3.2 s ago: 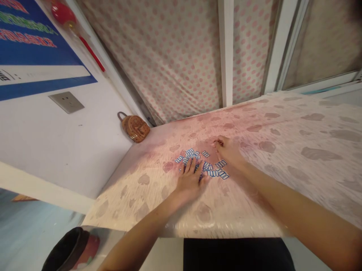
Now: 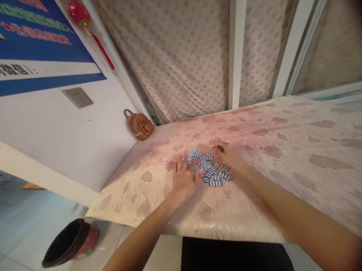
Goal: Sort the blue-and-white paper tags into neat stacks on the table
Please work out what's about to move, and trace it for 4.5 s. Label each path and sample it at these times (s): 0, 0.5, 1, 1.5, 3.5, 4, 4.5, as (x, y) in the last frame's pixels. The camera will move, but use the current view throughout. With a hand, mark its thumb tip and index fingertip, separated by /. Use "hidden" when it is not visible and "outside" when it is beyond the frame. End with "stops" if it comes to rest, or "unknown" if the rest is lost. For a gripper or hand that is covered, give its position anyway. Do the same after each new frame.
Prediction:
pile of blue-and-white paper tags: (209, 168) (213, 168) (210, 168) (209, 167) (199, 170) stops
left hand: (204, 171)/(200, 161) (204, 164)/(200, 154) (210, 192)/(206, 172) (205, 182)/(200, 167) unknown
right hand: (216, 149)/(212, 150) (216, 149)/(212, 151) (215, 151)/(212, 154) (215, 151)/(213, 154) (222, 145)/(218, 146) (221, 146)/(217, 147) (219, 156)/(221, 160)

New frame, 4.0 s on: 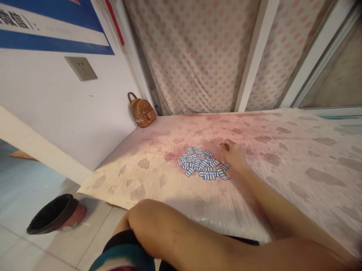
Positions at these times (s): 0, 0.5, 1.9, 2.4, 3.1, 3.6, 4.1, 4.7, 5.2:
small stack of blue-and-white paper tags: hidden hidden hidden (205, 151) (218, 142) (207, 148) stops
right hand: (223, 146)/(219, 146) (219, 155)/(220, 160) (221, 149)/(217, 149) (209, 151)/(210, 154) (220, 145)/(217, 148) (211, 148)/(216, 155) (210, 150)/(216, 157) (209, 150)/(210, 152) (209, 150)/(211, 152)

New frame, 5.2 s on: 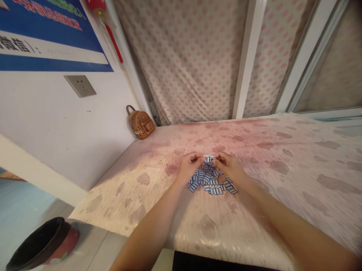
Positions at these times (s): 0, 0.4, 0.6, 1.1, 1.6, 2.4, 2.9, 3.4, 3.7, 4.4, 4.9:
small stack of blue-and-white paper tags: (209, 160) (209, 159) (209, 157) (213, 155) (208, 162) (210, 159) (211, 160) (216, 155) (218, 153) (212, 157) (211, 158)
left hand: (207, 158)/(204, 160) (206, 158)/(205, 161) (197, 155)/(198, 158) (193, 162)/(190, 161) (210, 163)/(206, 163) (208, 158)/(206, 160) (210, 159)/(207, 161) (198, 158)/(198, 158) (201, 165)/(198, 163) (206, 158)/(206, 159) (207, 158)/(208, 162)
right hand: (212, 160)/(215, 163) (212, 161)/(213, 163) (214, 159)/(215, 162) (217, 157)/(217, 159) (211, 161)/(211, 164) (214, 159)/(217, 163) (213, 160)/(216, 162) (218, 155)/(218, 158) (221, 154)/(220, 156) (217, 158)/(218, 159) (215, 159)/(217, 161)

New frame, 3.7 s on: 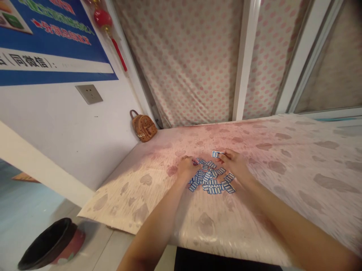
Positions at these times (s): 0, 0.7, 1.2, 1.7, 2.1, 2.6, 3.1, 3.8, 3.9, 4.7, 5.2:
small stack of blue-and-white paper tags: (217, 154) (211, 158) (210, 159) (209, 160) (209, 161) (209, 160) (215, 155) (217, 153) (217, 153) (210, 160) (210, 158)
left hand: (201, 166)/(198, 164) (205, 159)/(206, 160) (206, 159)/(207, 163) (209, 162)/(209, 164) (209, 161)/(209, 165) (207, 160)/(207, 165) (188, 157)/(189, 158) (207, 167)/(201, 165) (209, 169)/(202, 167) (208, 161)/(206, 164) (207, 158)/(207, 161)
right hand: (219, 154)/(218, 157) (216, 158)/(217, 160) (214, 159)/(215, 161) (213, 160)/(215, 162) (213, 161)/(215, 162) (210, 161)/(211, 163) (217, 155)/(216, 158) (218, 153)/(218, 156) (218, 153)/(218, 157) (213, 160)/(213, 162) (213, 160)/(214, 162)

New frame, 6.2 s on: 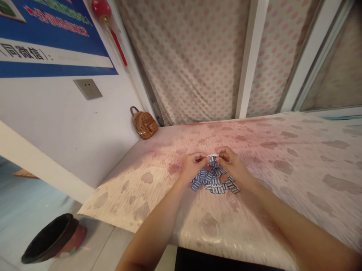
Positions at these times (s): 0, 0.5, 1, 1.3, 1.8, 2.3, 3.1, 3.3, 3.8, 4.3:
small stack of blue-and-white paper tags: (213, 158) (214, 158) (214, 158) (213, 156) (223, 149) (223, 150) (210, 163) (214, 157) stops
left hand: (212, 158)/(210, 161) (211, 157)/(209, 161) (211, 157)/(209, 160) (211, 157)/(210, 159) (194, 160)/(194, 162) (192, 171)/(192, 167) (209, 163)/(207, 162) (212, 163)/(207, 163) (208, 157)/(207, 158) (211, 158)/(209, 158)
right hand: (216, 158)/(217, 156) (214, 162)/(210, 152) (214, 162)/(209, 157) (214, 159)/(212, 154) (225, 150)/(225, 153) (224, 151)/(225, 153) (212, 162)/(213, 164) (215, 157)/(217, 161) stops

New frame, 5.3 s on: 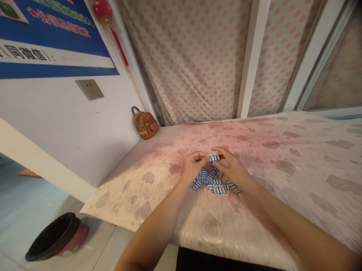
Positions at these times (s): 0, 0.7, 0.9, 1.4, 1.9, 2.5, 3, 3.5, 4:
small stack of blue-and-white paper tags: (214, 158) (215, 157) (214, 156) (212, 155) (213, 156) (201, 143) stops
left hand: (211, 157)/(210, 159) (212, 156)/(212, 158) (210, 155)/(210, 157) (210, 154)/(210, 156) (211, 155)/(210, 157) (197, 144)/(197, 146) (197, 141)/(196, 143) unknown
right hand: (215, 161)/(211, 151) (214, 161)/(209, 153) (216, 159)/(212, 152) (218, 156)/(217, 159) (219, 156)/(220, 161) (226, 149)/(226, 155) (226, 151)/(222, 154) (228, 150)/(224, 152) (229, 150)/(227, 154)

